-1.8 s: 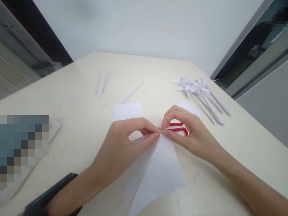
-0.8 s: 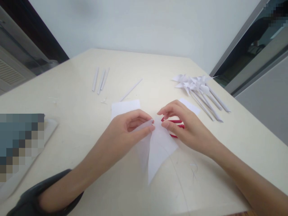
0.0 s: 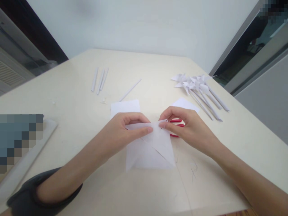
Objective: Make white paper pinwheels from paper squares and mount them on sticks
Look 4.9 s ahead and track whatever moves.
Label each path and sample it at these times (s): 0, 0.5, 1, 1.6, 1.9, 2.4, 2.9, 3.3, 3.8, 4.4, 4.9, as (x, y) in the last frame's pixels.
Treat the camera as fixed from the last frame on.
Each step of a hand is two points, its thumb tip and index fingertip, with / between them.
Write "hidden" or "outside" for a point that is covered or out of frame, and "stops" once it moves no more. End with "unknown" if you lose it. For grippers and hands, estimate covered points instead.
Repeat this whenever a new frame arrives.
white paper square with diagonal cuts: (150, 145) (156, 155) (158, 153) (158, 156) (156, 156) (159, 169) (151, 177) (152, 171) (153, 163) (152, 151) (151, 144)
left hand: (153, 127)/(152, 131) (154, 129)/(156, 133) (155, 128)/(159, 132) (157, 131)/(158, 137) (156, 131)/(158, 133) (159, 132)/(158, 137) (159, 139)/(160, 142) (160, 134)/(159, 139) (156, 129)/(159, 133) (159, 130)/(158, 135) (151, 123)/(149, 126)
right hand: (162, 122)/(163, 125) (161, 126)/(158, 128) (163, 126)/(157, 131) (158, 130)/(159, 132) (159, 131)/(161, 133) (161, 135)/(159, 136) (161, 140)/(159, 144) (162, 137)/(160, 138) (159, 127)/(161, 128) (159, 128)/(161, 131) (164, 127)/(158, 121)

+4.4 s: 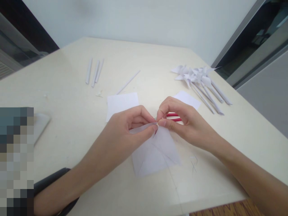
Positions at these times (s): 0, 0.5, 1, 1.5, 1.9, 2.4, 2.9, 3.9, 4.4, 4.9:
white paper square with diagonal cuts: (152, 146) (150, 138) (148, 125) (167, 145) (167, 147) (165, 144) (161, 140) (160, 137) (180, 170) (153, 168)
left hand: (159, 124)/(158, 129) (150, 116)/(148, 120) (141, 107)/(140, 111) (160, 130)/(159, 129) (156, 120)/(156, 130) (153, 118)/(153, 125) (151, 127)/(154, 129) (151, 126)/(150, 129) (164, 134)/(163, 140) (160, 128)/(161, 134)
right hand: (159, 122)/(162, 124) (164, 121)/(157, 115) (169, 110)/(168, 111) (160, 124)/(159, 126) (163, 118)/(158, 123) (166, 118)/(156, 119) (158, 123)/(160, 126) (161, 122)/(162, 126) (165, 133)/(166, 130) (164, 130)/(163, 132)

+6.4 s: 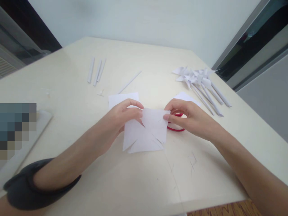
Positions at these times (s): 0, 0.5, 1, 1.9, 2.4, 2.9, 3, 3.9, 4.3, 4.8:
white paper square with diagonal cuts: (146, 130) (155, 147) (157, 148) (155, 148) (155, 160) (157, 157) (158, 157) (148, 135) (152, 140) (154, 145)
left hand: (146, 112)/(143, 110) (157, 131)/(154, 130) (155, 124)/(157, 126) (157, 122)/(157, 126) (160, 129)/(159, 134) (160, 126)/(158, 133) (160, 127)/(156, 133) (149, 116)/(144, 115) (157, 114)/(158, 120) (158, 124)/(158, 126)
right hand: (165, 116)/(166, 120) (163, 122)/(161, 126) (163, 119)/(155, 124) (159, 123)/(159, 124) (163, 127)/(160, 132) (160, 124)/(161, 126) (161, 124)/(161, 126) (164, 123)/(166, 124) (163, 124)/(165, 126) (162, 124)/(165, 126)

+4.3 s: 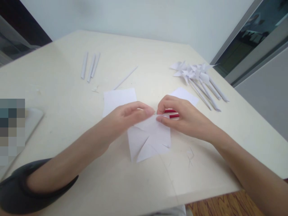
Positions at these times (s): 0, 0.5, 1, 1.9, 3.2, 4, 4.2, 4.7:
white paper square with diagonal cuts: (149, 136) (151, 141) (148, 151) (125, 128) (137, 131) (124, 127) (135, 125) (143, 123)
red-handled scissors: (168, 113) (168, 113) (168, 113) (160, 114) (156, 109) (168, 95) (166, 96) (174, 92)
left hand: (153, 110)/(155, 115) (155, 120)/(154, 121) (154, 122)/(155, 124) (146, 105)/(143, 104) (140, 104)/(143, 106) (142, 100)/(139, 104) (138, 100)/(134, 104) (132, 99)/(129, 86)
right hand: (160, 119)/(162, 121) (158, 119)/(162, 121) (159, 119)/(158, 119) (171, 119)/(172, 118) (148, 126)/(161, 114) (157, 109)/(165, 115) (156, 114)/(159, 112) (161, 109)/(165, 105)

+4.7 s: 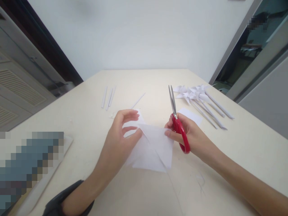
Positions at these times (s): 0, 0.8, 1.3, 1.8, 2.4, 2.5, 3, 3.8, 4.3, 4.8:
white paper square with diagonal cuts: (152, 147) (160, 155) (164, 162) (164, 165) (155, 166) (156, 167) (151, 167) (152, 143) (152, 144) (156, 149)
red-handled scissors: (176, 118) (181, 114) (176, 126) (175, 132) (167, 129) (164, 132) (163, 134) (185, 111) (189, 107) (179, 122)
left hand: (142, 126)/(140, 116) (153, 133)/(152, 136) (158, 139)/(159, 137) (160, 140)/(159, 143) (152, 134)/(153, 134) (151, 134)/(153, 134) (149, 134)/(150, 134) (142, 124)/(139, 129) (141, 125)/(138, 127) (157, 145)/(161, 135)
right hand: (166, 133)/(170, 129) (167, 132)/(172, 126) (161, 137)/(167, 131) (164, 143)/(168, 136) (161, 145)/(173, 138) (160, 149)/(170, 138) (161, 147)/(170, 139) (168, 131)/(176, 125) (171, 125)/(179, 119) (166, 131)/(171, 126)

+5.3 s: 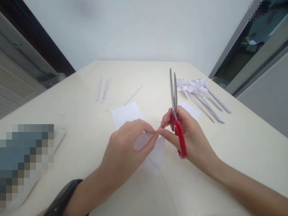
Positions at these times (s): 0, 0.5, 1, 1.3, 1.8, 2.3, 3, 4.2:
white paper square with diagonal cuts: (149, 151) (141, 154) (136, 151) (136, 151) (136, 152) (134, 148) (144, 141) (137, 157)
red-handled scissors: (176, 118) (164, 122) (160, 128) (160, 128) (161, 129) (168, 122) (175, 109) (159, 127)
left hand: (154, 135)/(155, 135) (149, 124)/(148, 124) (144, 127)/(146, 125) (146, 128)/(147, 124) (144, 129)/(148, 129) (148, 120)/(147, 122) unknown
right hand: (159, 128)/(168, 125) (156, 137)/(170, 132) (157, 140)/(164, 131) (157, 139)/(164, 131) (159, 140)/(167, 134) (156, 137)/(170, 130) (164, 130)/(170, 123) (154, 142)/(165, 133)

